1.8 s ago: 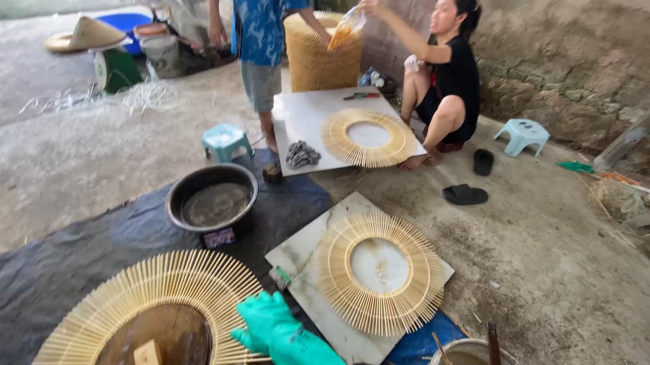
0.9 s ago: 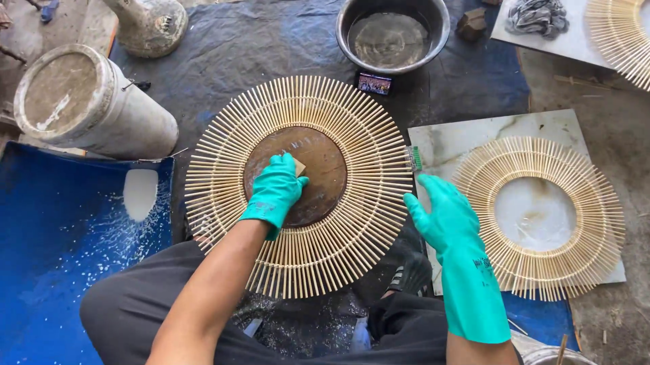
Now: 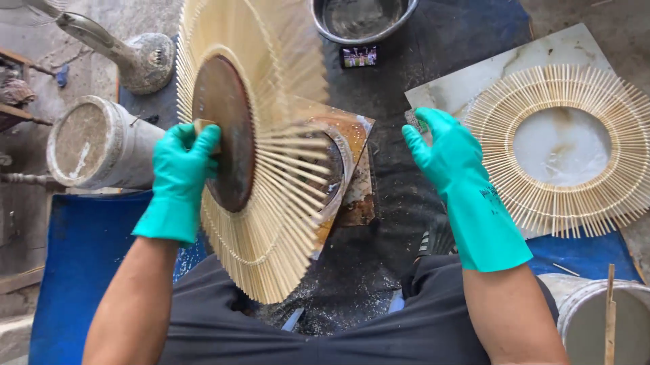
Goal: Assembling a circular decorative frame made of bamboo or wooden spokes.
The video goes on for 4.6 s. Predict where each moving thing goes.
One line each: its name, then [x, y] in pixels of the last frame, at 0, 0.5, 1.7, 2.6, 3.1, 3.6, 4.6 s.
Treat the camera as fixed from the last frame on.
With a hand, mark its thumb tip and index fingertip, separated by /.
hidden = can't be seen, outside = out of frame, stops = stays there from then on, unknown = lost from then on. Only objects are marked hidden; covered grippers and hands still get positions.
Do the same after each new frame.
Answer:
large bamboo spoke frame with wooden center disc: [244, 142] [248, 127] [287, 148] [303, 156] [299, 144] [299, 156] [299, 156]
thin bamboo stick: [610, 319] [610, 319] [610, 319] [610, 319] [610, 319] outside [355, 242]
long dark metal bar: outside outside outside outside outside outside [340, 305]
left hand: [214, 128]/[210, 132] [166, 161]/[190, 158] [181, 188]/[190, 186] [220, 186]/[184, 171] [326, 194]/[289, 148] [324, 211]/[302, 178] [248, 203]/[269, 189]
right hand: [405, 129]/[419, 110] [416, 118]/[391, 123] [422, 74]/[420, 68] [474, 70]/[480, 54] outside outside [441, 294]/[462, 245]

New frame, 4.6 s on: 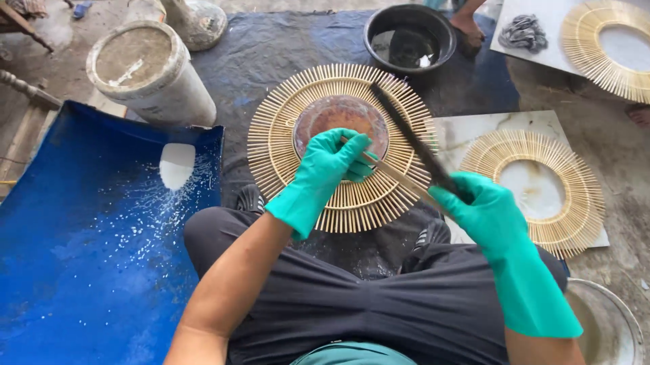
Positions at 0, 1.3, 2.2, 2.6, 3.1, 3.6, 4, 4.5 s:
large bamboo spoke frame with wooden center disc: [341, 137] [325, 118] [327, 120] [329, 121] [332, 122] [331, 127] [330, 123] [329, 122]
thin bamboo stick: [396, 175] [422, 158] [421, 123] [387, 150] [386, 155] [392, 157] [431, 163] [415, 175]
long dark metal bar: [432, 162] [450, 144] [468, 141] [453, 157] [460, 161] [475, 158] [468, 150] [440, 185]
left hand: [360, 138]/[363, 138] [330, 159]/[314, 115] [326, 159]/[311, 119] [326, 160]/[312, 119] [320, 161]/[313, 121] [320, 157]/[314, 124] stops
right hand: [438, 193]/[447, 181] [434, 157]/[438, 162] [443, 128]/[436, 125] [405, 149]/[403, 144] [406, 153]/[405, 150] [420, 153]/[421, 155] [440, 161]/[444, 167] [434, 166]/[432, 169]

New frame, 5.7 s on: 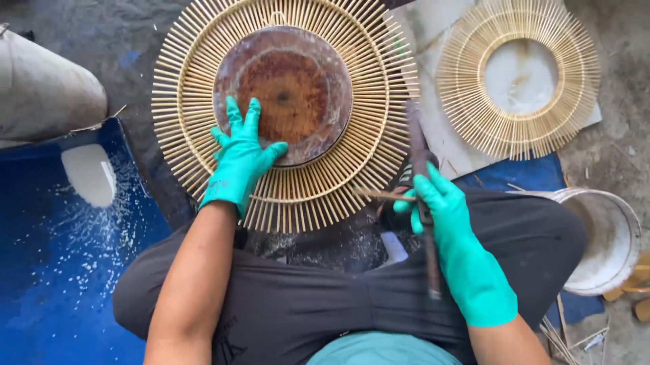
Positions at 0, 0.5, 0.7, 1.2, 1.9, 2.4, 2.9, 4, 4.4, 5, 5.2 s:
large bamboo spoke frame with wooden center disc: [283, 97] [281, 86] [284, 94] [281, 84] [283, 94] [282, 88] stops
thin bamboo stick: [391, 197] [389, 187] [392, 200] [383, 207] [390, 188] [438, 111] [420, 118] [426, 105] [422, 115] [430, 104] [422, 134]
long dark metal bar: [425, 201] [417, 193] [418, 206] [409, 207] [416, 196] [492, 89] [452, 99] [457, 85] [447, 95] [455, 91] [459, 152]
right hand: [416, 176]/[409, 168] [412, 179]/[404, 175] [409, 188]/[399, 183] [404, 188]/[396, 175] [410, 173]/[403, 162] [448, 108]/[474, 103] [426, 115]/[442, 118] [430, 102]/[445, 107] [425, 112]/[439, 116] [436, 99]/[446, 102] [447, 130]/[457, 112]

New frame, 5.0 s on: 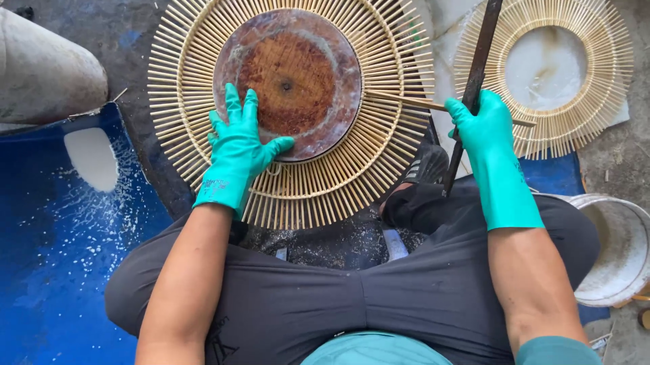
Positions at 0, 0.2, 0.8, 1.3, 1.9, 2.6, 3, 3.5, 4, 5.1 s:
thin bamboo stick: [443, 107] [432, 141] [401, 199] [402, 213] [391, 207] [383, 216] [401, 187] [404, 181] [434, 118] [390, 218]
long dark metal bar: [471, 95] [471, 163] [440, 207] [439, 227] [425, 217] [414, 232] [429, 204] [453, 162] [468, 108] [422, 247]
right hand: [449, 103]/[460, 106] [460, 140]/[472, 119] [435, 174]/[431, 160] [432, 194]/[424, 180] [418, 188]/[411, 176] [416, 198]/[410, 183] [430, 185]/[427, 171] [436, 165]/[453, 139] [441, 118]/[465, 108] [415, 210]/[406, 193]

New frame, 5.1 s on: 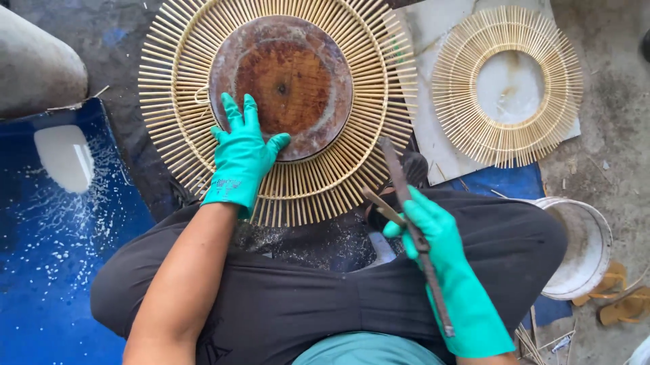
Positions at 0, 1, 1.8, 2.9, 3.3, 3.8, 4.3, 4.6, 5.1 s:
thin bamboo stick: [386, 209] [425, 128] [429, 123] [388, 144] [401, 157] [403, 157] [427, 117] [426, 122] [424, 122]
long dark metal bar: [416, 235] [457, 111] [458, 102] [496, 151] [500, 176] [504, 175] [464, 104] [462, 105] [509, 106]
left hand: [287, 137]/[245, 92] [281, 142]/[250, 92] [280, 143]/[250, 91] [288, 141]/[255, 84] [282, 143]/[256, 86] [285, 146]/[262, 94] stops
right hand: [410, 200]/[400, 185] [433, 125]/[443, 127] [436, 118]/[448, 121] [426, 140]/[426, 137] [423, 148]/[420, 140] [428, 147]/[427, 139] [436, 115]/[445, 121] [431, 119]/[441, 125] [444, 120]/[448, 126]

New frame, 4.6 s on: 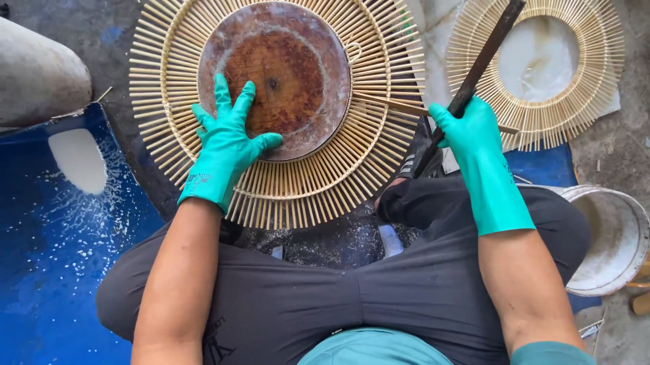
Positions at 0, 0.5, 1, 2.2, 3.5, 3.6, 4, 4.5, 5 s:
thin bamboo stick: [427, 112] [420, 113] [392, 133] [433, 119] [431, 114] [431, 112] [426, 115] [391, 189] [396, 195]
long dark metal bar: [466, 91] [515, 92] [501, 140] [470, 101] [469, 99] [471, 96] [473, 117] [425, 213] [434, 205]
right hand: [433, 108]/[444, 113] [442, 110]/[448, 116] [419, 129]/[421, 123] [441, 114]/[452, 119] [441, 107]/[451, 114] [439, 108]/[449, 115] [449, 117]/[457, 119] [418, 175]/[412, 159] [432, 172]/[423, 160]

